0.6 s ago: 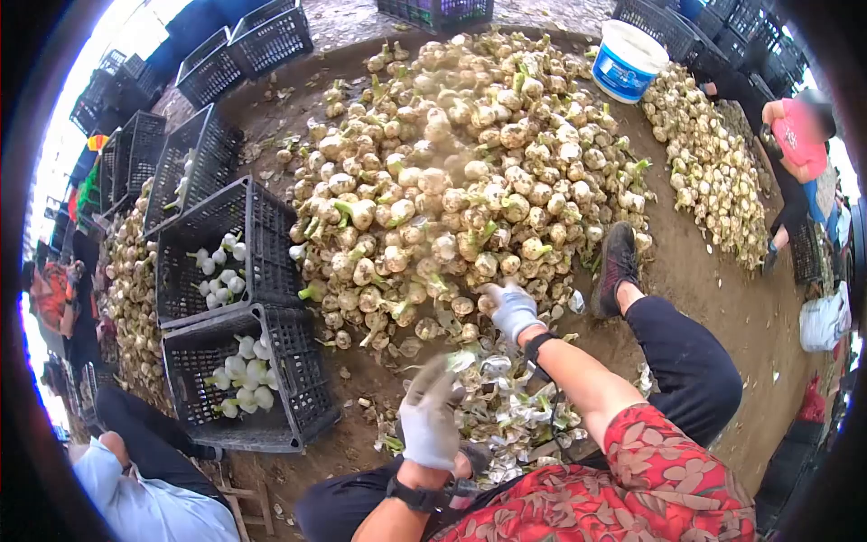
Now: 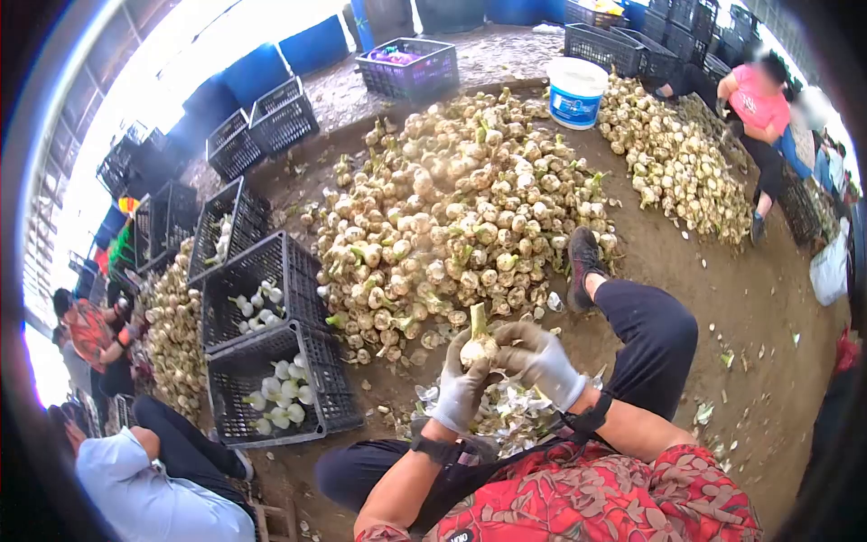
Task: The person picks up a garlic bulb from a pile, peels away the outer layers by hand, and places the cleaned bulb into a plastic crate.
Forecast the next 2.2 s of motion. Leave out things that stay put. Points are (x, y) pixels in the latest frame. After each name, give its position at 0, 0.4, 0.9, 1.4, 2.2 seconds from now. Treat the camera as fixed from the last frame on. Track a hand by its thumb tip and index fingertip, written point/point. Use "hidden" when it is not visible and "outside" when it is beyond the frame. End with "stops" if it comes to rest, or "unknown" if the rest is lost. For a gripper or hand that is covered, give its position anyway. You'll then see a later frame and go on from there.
garlic bulb with green stem: (478, 352) (507, 379) (518, 390) (489, 390) (488, 401)
left hand: (488, 357)/(475, 332) (531, 390)/(497, 357) (535, 399)/(508, 365) (466, 382)/(506, 377) (466, 371)/(493, 372)
right hand: (502, 356)/(498, 336) (527, 361)/(509, 357) (535, 376)/(519, 367) (518, 373)/(505, 368) (543, 318)/(536, 316)

